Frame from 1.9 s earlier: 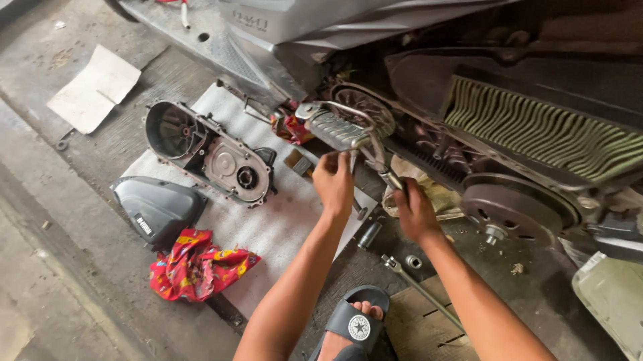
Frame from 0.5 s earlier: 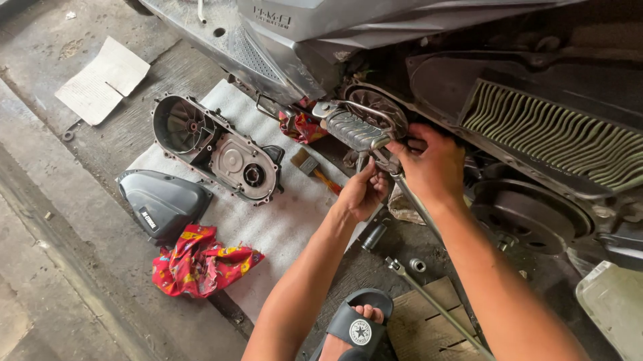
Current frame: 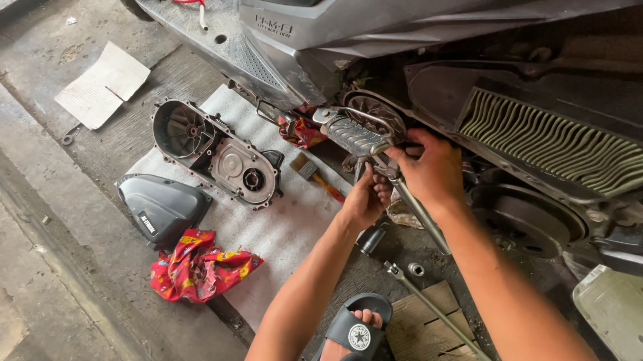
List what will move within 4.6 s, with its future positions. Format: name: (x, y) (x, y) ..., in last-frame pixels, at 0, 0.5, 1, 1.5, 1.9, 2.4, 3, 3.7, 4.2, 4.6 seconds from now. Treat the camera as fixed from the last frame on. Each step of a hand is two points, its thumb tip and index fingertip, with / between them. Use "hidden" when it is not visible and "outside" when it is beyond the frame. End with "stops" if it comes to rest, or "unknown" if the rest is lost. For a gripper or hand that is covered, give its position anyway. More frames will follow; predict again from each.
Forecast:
metal pulley holder clamp: (387, 157) (388, 153) (387, 164) (382, 156) (382, 162) (405, 177) stops
steel extension pipe: (420, 215) (421, 215) (423, 216) (410, 212) (444, 239) stops
long steel breaker bar: (442, 316) (442, 316) (442, 316) (442, 316) (442, 316) (478, 339) (466, 340) outside outside outside
short silver socket: (416, 269) (416, 269) (416, 269) (416, 269) (416, 269) (395, 259) (373, 247) (406, 280) (407, 284) (416, 288)
left hand: (365, 162)/(379, 178) (368, 164)/(378, 174) (385, 159)/(351, 144) (390, 152)/(359, 148) (372, 172)/(336, 154) (409, 286)/(412, 272) (369, 249)/(366, 235) (384, 247)/(398, 263) (377, 244)/(396, 269) (394, 252)/(385, 274)
right hand: (385, 148)/(403, 137) (383, 152)/(399, 142) (393, 219)/(420, 199) (405, 224)/(415, 216) (426, 301)/(438, 293) (428, 333)/(437, 320) (386, 286)/(396, 279) (447, 283)/(425, 292) (422, 295)/(410, 285) (413, 297)/(415, 288)

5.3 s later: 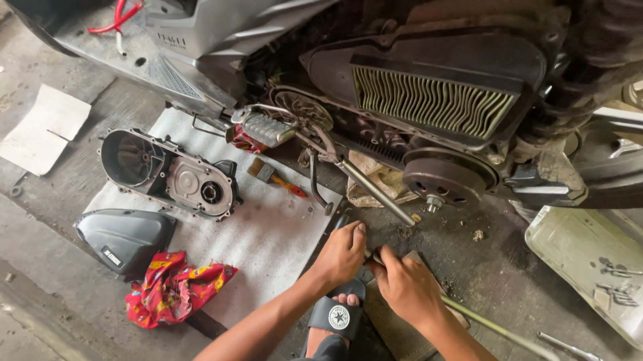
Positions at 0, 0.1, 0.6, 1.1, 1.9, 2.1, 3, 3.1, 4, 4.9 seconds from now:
long steel breaker bar: (462, 310) (466, 311) (355, 263) (370, 235) (393, 214) (401, 210) (423, 190) (430, 178) (401, 204) (383, 197)
short silver socket: (366, 253) (368, 250) (295, 192) (295, 161) hidden hidden hidden hidden hidden hidden
left hand: (362, 229)/(361, 245) (367, 227)/(361, 230) (303, 193)/(316, 209) (288, 143)/(299, 159) (292, 129)/(309, 140) (293, 129)/(309, 138) (270, 120)/(290, 118) (272, 117)/(291, 113) (265, 131)/(286, 118) (343, 158)/(326, 146)
right hand: (377, 265)/(385, 268) (376, 263)/(384, 258) (378, 292)/(383, 266) (430, 265)/(434, 262) unknown

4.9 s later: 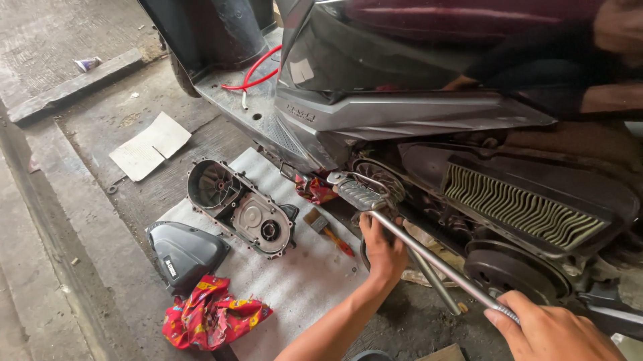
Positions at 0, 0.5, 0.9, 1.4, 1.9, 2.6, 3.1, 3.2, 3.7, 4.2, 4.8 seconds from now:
long steel breaker bar: (450, 271) (450, 269) (448, 251) (444, 255) (439, 275) (429, 283) (424, 282) (423, 286) (420, 276) stops
left hand: (400, 225)/(388, 210) (400, 230)/(392, 215) (398, 232)/(392, 213) (393, 211)/(366, 207) (392, 212)/(373, 206) (391, 213)/(374, 206) (393, 214)/(367, 201) stops
right hand: (501, 313)/(508, 318) (500, 313)/(507, 320) (493, 280)/(518, 297) (485, 285)/(505, 295) (488, 329)/(490, 318) (464, 340)/(473, 340) (457, 338)/(464, 340) (456, 339)/(465, 343) (452, 332)/(457, 337) (448, 332)/(453, 336) (445, 326)/(456, 335)

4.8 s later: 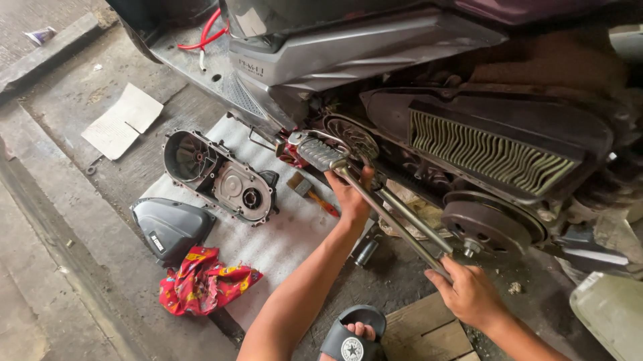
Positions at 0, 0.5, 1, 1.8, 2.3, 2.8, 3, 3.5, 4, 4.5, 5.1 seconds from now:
long steel breaker bar: (400, 229) (396, 228) (396, 227) (389, 225) (389, 223) (395, 216) (394, 213) (395, 224) (398, 216) (398, 267) (387, 287)
short silver socket: hidden hidden hidden hidden hidden hidden hidden hidden hidden (327, 201) (342, 233)
left hand: (371, 170)/(342, 158) (368, 170)/(340, 157) (371, 170)/(342, 157) (369, 167)/(342, 161) (365, 169)/(335, 156) (337, 170)/(337, 165) (345, 170)/(345, 160) (354, 168)/(343, 164) (340, 156)/(336, 143) (316, 191)/(348, 193) (334, 214)/(339, 225)
right hand: (431, 274)/(441, 281) (426, 271)/(438, 282) (425, 270)/(436, 280) (415, 269)/(433, 278) (417, 264)/(426, 273) (422, 256)/(430, 269) (416, 257)/(433, 271) (411, 262)/(428, 275) (425, 258)/(437, 271) (433, 302)/(455, 319) (377, 281)/(379, 298)

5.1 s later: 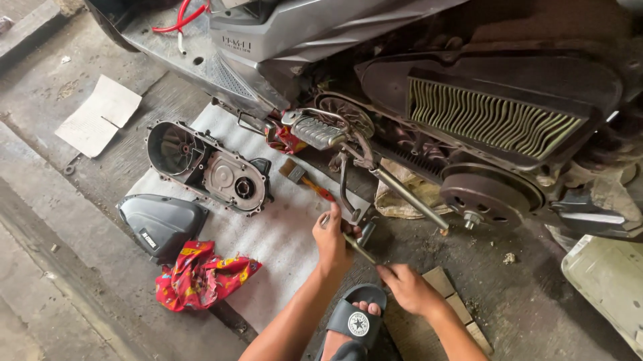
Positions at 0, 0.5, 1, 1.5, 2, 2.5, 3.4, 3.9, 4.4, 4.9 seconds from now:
metal pulley holder clamp: (362, 152) (362, 152) (362, 152) (362, 152) (362, 152) (360, 152) (357, 147) (349, 162) (414, 216) (420, 221)
steel extension pipe: (412, 199) (412, 199) (412, 199) (412, 199) (412, 199) (412, 199) (418, 196) (400, 203) (449, 253) (450, 264)
long steel breaker bar: (392, 276) (388, 274) (386, 278) (444, 299) (441, 307) stops
short silver socket: (345, 226) (345, 220) (343, 227) (342, 233) (333, 239) (324, 245) stops
left hand: (333, 206)/(339, 216) (335, 196)/(340, 211) (330, 198)/(337, 212) (348, 237)/(346, 238) (347, 235)/(338, 216) (335, 160)/(333, 151) (348, 155)/(347, 150) (348, 165)/(345, 165) (425, 230)/(428, 229) (448, 233)/(449, 230)
right hand: (381, 270)/(385, 286) (377, 267)/(390, 294) (371, 265)/(381, 293) (426, 290)/(425, 275) (413, 264)/(425, 237) (363, 181)/(378, 165) (358, 175)/(366, 174) (358, 195)/(367, 190) (410, 253)/(413, 236) (423, 269)/(425, 258)

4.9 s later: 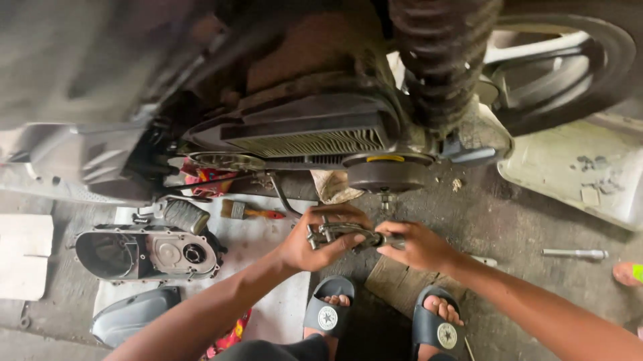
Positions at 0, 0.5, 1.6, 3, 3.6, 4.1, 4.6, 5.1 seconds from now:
metal pulley holder clamp: (342, 233) (336, 229) (438, 241) (570, 319) stops
steel extension pipe: (395, 241) (406, 273) (602, 350) (610, 360) (610, 360) (610, 360) (610, 360) hidden
long steel breaker bar: (442, 256) (442, 256) (442, 256) (421, 260) (468, 281) (547, 327) (543, 341) (543, 341)
long dark socket: (329, 232) (329, 232) (329, 232) (329, 232) (329, 232) (332, 217) (375, 263) (424, 272)
left hand: (363, 238)/(365, 233) (353, 248)/(347, 234) (478, 266)/(463, 271) (304, 243)/(310, 237) (331, 242)/(327, 222) (341, 229)/(323, 215) (389, 267)/(367, 251) (292, 277)/(305, 259)
right hand: (381, 249)/(379, 238) (398, 274)/(403, 262) (570, 326)/(590, 307) (473, 285)/(476, 264) (472, 292)/(480, 286) (538, 338)/(550, 336) (407, 258)/(407, 250) (411, 263)/(411, 262)

